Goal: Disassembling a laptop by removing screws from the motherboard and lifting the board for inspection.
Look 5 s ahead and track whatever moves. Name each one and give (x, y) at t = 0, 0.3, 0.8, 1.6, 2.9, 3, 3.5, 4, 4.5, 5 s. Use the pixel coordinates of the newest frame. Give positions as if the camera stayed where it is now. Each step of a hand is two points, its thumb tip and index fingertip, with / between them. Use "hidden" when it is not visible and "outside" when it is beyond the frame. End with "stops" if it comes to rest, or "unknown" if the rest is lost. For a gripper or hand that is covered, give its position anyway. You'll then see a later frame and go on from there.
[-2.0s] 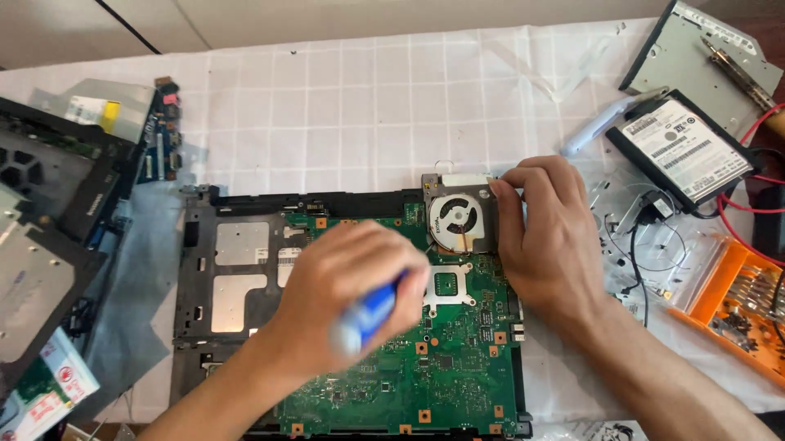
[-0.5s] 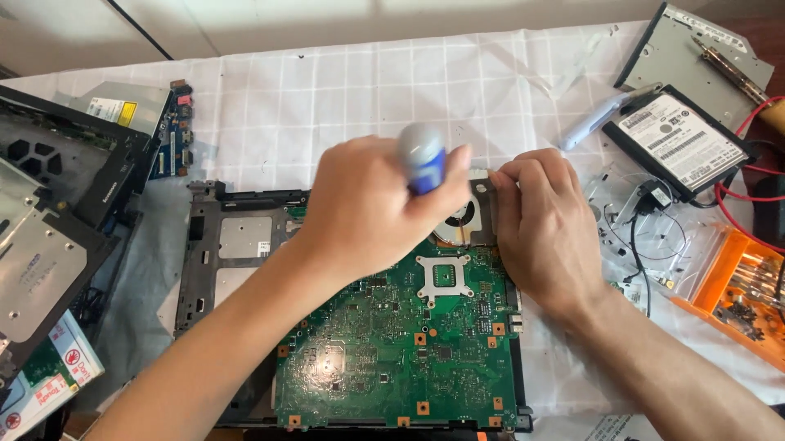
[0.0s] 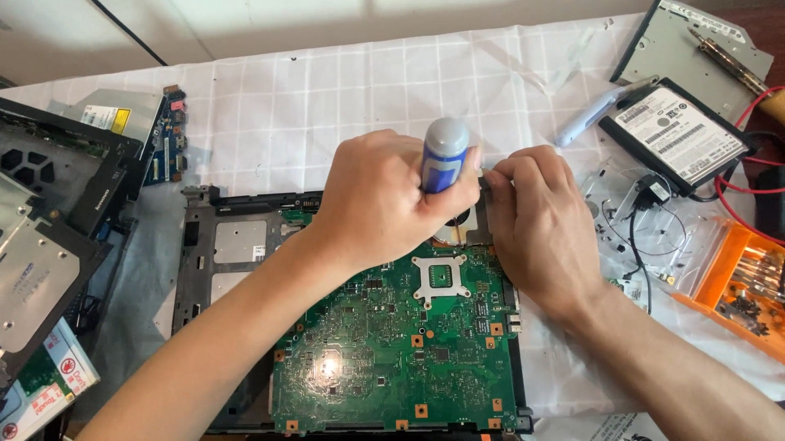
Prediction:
blue and grey screwdriver: (442, 172) (407, 169) (339, 179) (415, 194) (388, 203) (397, 213) (392, 254) (379, 302) (334, 222) (417, 192)
left hand: (474, 160)/(409, 205) (447, 165)/(418, 203) (383, 166)/(390, 215) (452, 183)/(404, 231) (430, 186)/(383, 242) (441, 196)/(412, 252) (437, 223)/(418, 271) (431, 262)/(419, 283) (382, 194)/(394, 245) (455, 178)/(416, 216)

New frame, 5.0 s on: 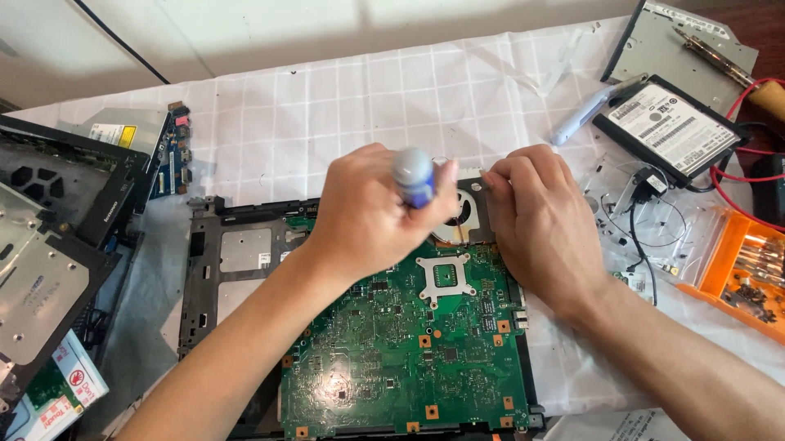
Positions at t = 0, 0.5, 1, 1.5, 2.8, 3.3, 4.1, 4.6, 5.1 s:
blue and grey screwdriver: (418, 190) (335, 216) (371, 188) (411, 162) (445, 262) (359, 264) (391, 210) (378, 312) (406, 186)
left hand: (455, 174)/(419, 214) (377, 193)/(391, 233) (412, 172)/(390, 228) (448, 153)/(406, 206) (481, 256)/(469, 252) (408, 295)/(405, 255) (453, 206)/(428, 252) (452, 288)/(427, 301) (480, 213)/(459, 233)

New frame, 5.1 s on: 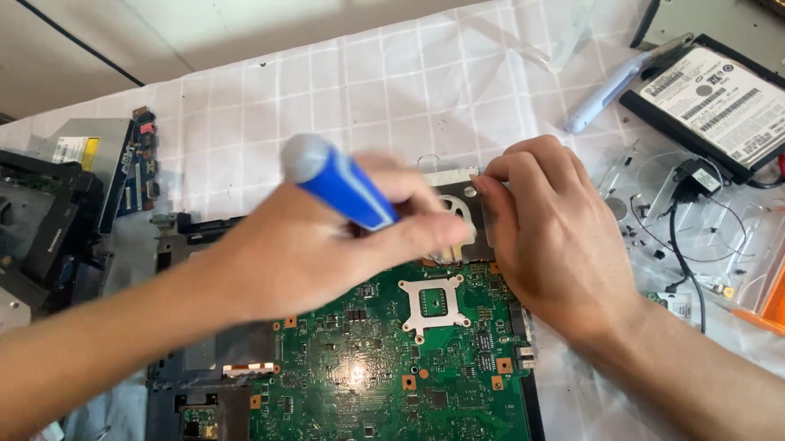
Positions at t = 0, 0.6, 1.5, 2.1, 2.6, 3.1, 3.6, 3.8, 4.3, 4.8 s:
blue and grey screwdriver: (365, 203) (344, 225) (295, 216) (470, 203) (366, 121) (436, 229) (527, 142) (542, 108) (574, 114) (427, 85)
left hand: (458, 238)/(438, 257) (433, 225)/(419, 269) (386, 207)/(371, 257) (496, 216)/(462, 247) (457, 131)/(400, 179) (497, 226)/(434, 258) (547, 161)/(476, 202) (533, 150)/(497, 178) (541, 154)/(528, 189) (495, 99)/(450, 146)
right hand: (483, 185)/(497, 180) (484, 183)/(498, 177) (484, 183)/(497, 183) (518, 207)/(507, 186) (485, 185)/(497, 185) (513, 202)/(502, 189) (518, 202)/(510, 174) (508, 190)/(512, 172) (517, 196)/(520, 180) (494, 184)/(505, 180)

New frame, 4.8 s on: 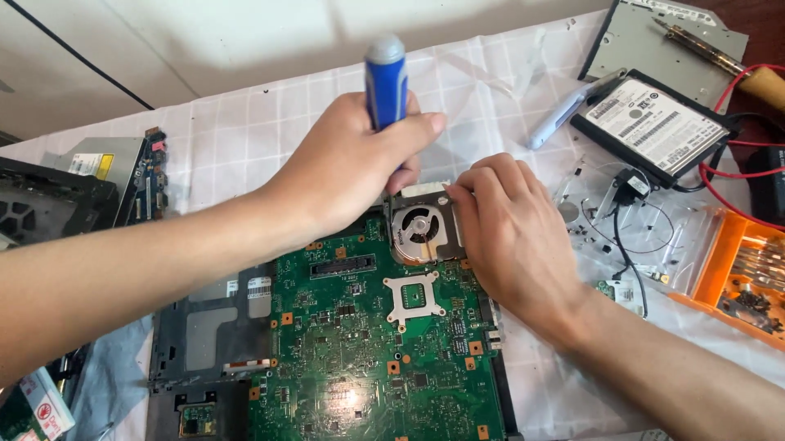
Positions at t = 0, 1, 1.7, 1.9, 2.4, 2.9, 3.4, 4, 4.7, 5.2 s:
blue and grey screwdriver: (388, 108) (519, 180) (501, 194) (440, 117) (336, 176) (391, 186) (369, 193) (356, 188) (356, 335) (366, 247)
left hand: (441, 119)/(407, 155) (510, 196)/(485, 225) (526, 230)/(483, 239) (486, 149)/(442, 169) (407, 173)/(377, 216) (459, 186)/(400, 237) (436, 188)/(400, 240) (423, 189)/(413, 230) (431, 335)/(389, 353) (443, 239)/(414, 281)
right hand: (451, 190)/(462, 187) (485, 213)/(480, 216) (478, 199)/(472, 220) (454, 192)/(470, 192) (455, 190)/(464, 193) (455, 191)/(472, 198) (459, 191)/(466, 192) stops

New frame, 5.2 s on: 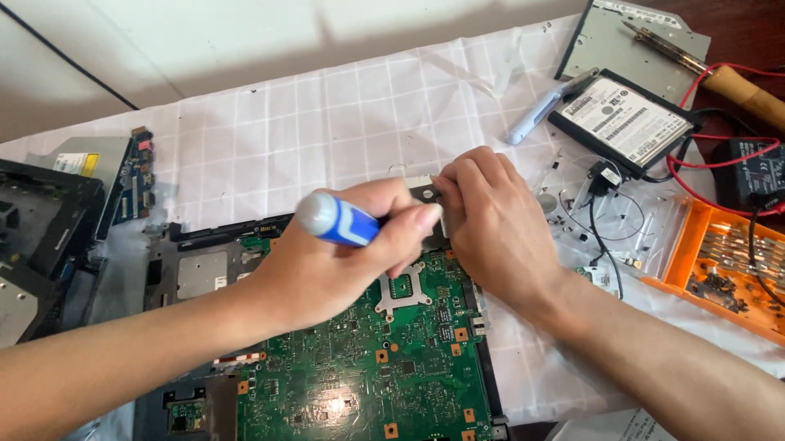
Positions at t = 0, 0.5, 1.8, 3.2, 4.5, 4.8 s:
blue and grey screwdriver: (356, 228) (406, 255) (394, 373) (369, 343) (367, 359) (360, 288)
left hand: (430, 218)/(403, 261) (475, 255)/(436, 284) (468, 370)/(427, 350) (440, 339)/(411, 332) (423, 325)/(392, 337) (431, 287)/(410, 303)
right hand: (440, 179)/(450, 185) (442, 186)/(450, 190) (441, 181)/(446, 182) (456, 159)/(445, 151) (463, 147)/(456, 159) (462, 147)/(455, 158)

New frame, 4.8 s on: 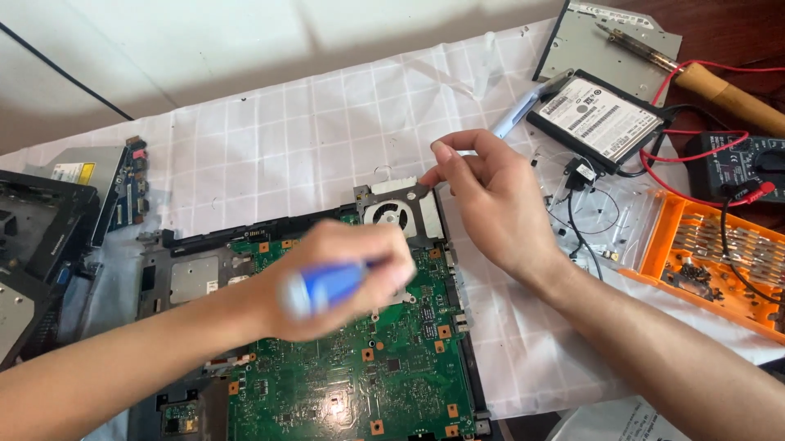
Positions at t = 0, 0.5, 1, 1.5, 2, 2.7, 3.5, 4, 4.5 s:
blue and grey screwdriver: (340, 282) (285, 243) (296, 304) (310, 222) (298, 307) (323, 381) (279, 180) (375, 109) (401, 119)
left hand: (407, 279)/(388, 296) (357, 228)/(344, 272) (357, 278)/(341, 307) (373, 221)/(355, 261) (363, 280)/(329, 324) (370, 347)/(342, 352) (341, 164)/(333, 220) (414, 114)/(394, 157) (421, 117)/(426, 156)
right hand: (437, 147)/(433, 158) (434, 149)/(430, 157) (430, 155)/(428, 159) (424, 158)/(426, 161) (425, 158)/(427, 160) (424, 159)/(428, 161) (423, 159)/(425, 162) (427, 158)/(427, 156) (432, 157)/(431, 155)

